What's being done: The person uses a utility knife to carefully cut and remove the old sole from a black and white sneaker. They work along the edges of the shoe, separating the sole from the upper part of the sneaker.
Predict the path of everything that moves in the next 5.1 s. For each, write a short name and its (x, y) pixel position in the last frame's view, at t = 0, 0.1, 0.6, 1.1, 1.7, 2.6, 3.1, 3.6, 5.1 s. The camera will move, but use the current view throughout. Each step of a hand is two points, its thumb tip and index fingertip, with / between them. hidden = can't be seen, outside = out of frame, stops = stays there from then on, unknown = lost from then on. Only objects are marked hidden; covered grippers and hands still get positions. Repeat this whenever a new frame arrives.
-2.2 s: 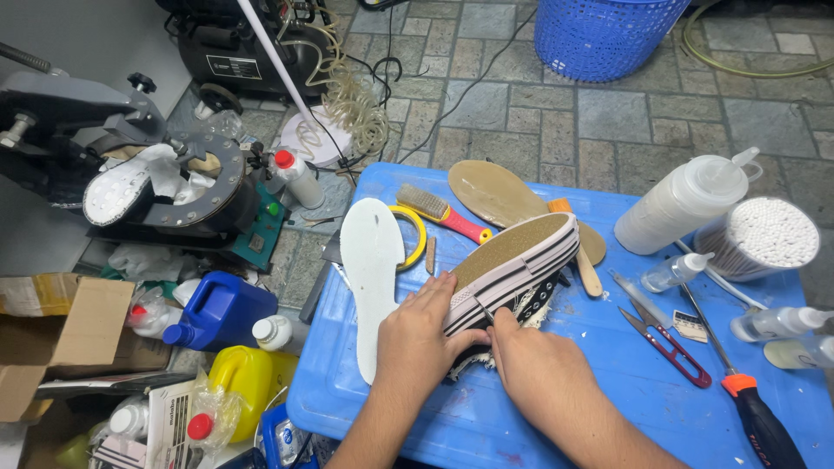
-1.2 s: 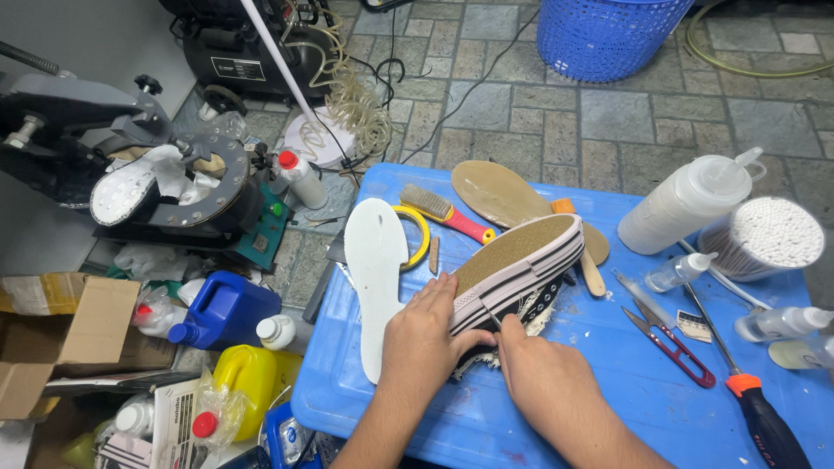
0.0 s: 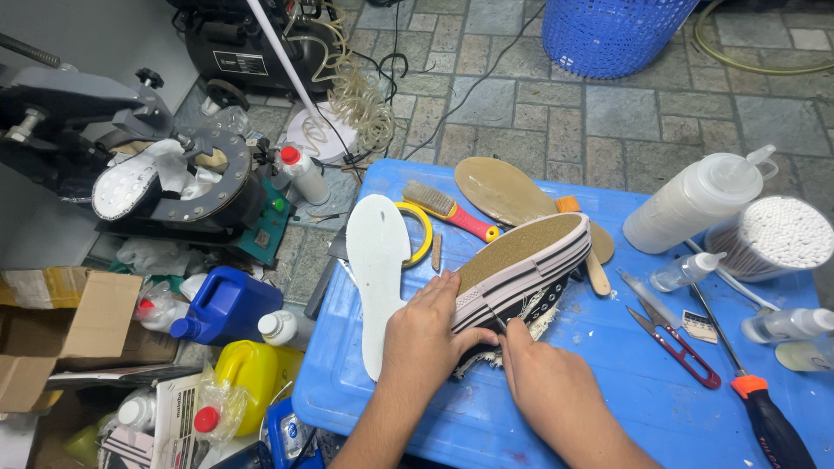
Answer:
black utility knife: (503, 327) (505, 327) (509, 330) (511, 319) (494, 306) (495, 312) (499, 320) (501, 322) (574, 313)
left hand: (498, 343)/(449, 274) (498, 342)/(449, 275) (497, 341)/(450, 274) (499, 336)/(449, 274) (494, 335)/(450, 273) (494, 337)/(451, 273) (497, 340)/(451, 273) (497, 340)/(451, 272) (492, 317)/(471, 272)
right hand: (502, 348)/(519, 347) (501, 346)/(520, 344) (507, 348)/(518, 348) (506, 338)/(521, 334) (492, 324)/(510, 322) (495, 331)/(513, 325) (498, 340)/(516, 335) (500, 344)/(518, 340) (524, 315)/(564, 306)

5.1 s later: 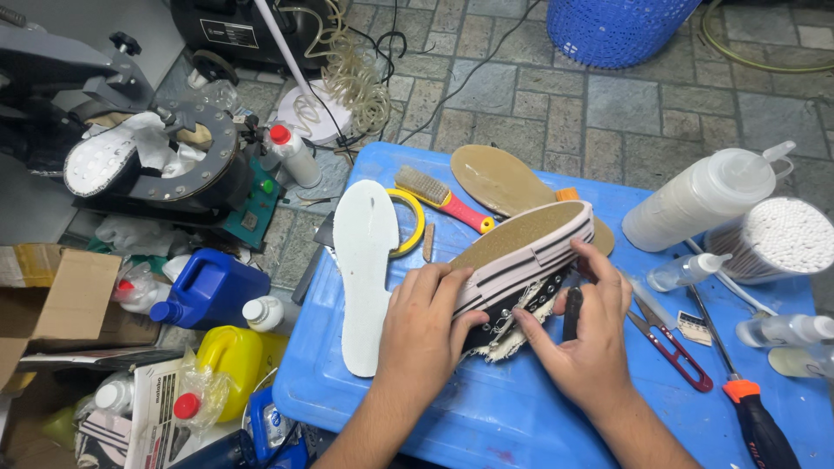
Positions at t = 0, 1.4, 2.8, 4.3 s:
black and white sneaker with tan sole: (508, 274) (524, 292) (512, 312) (505, 302)
black utility knife: (572, 315) (642, 333) (647, 318) (487, 329)
left hand: (486, 317)/(466, 269) (485, 356)/(460, 269) (494, 375)/(441, 284) (469, 330)/(449, 317)
right hand: (519, 315)/(562, 308) (587, 328)/(627, 317) (594, 313)/(623, 306) (484, 350)/(506, 347)

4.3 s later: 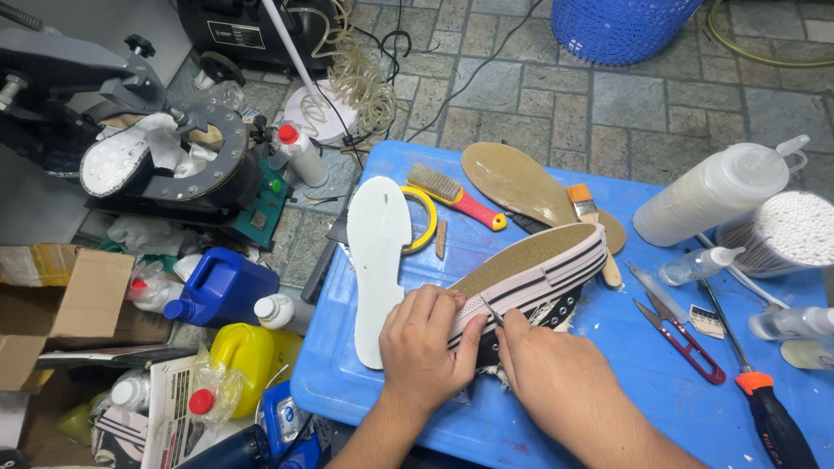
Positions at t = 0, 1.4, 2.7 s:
black and white sneaker with tan sole: (517, 292) (516, 296) (528, 274)
black utility knife: (499, 319) (503, 330) (521, 327)
left hand: (482, 320)/(462, 307) (487, 338)/(466, 300) (495, 341)/(498, 270)
right hand: (497, 340)/(517, 337) (503, 351)/(521, 349) (519, 344)/(535, 343)

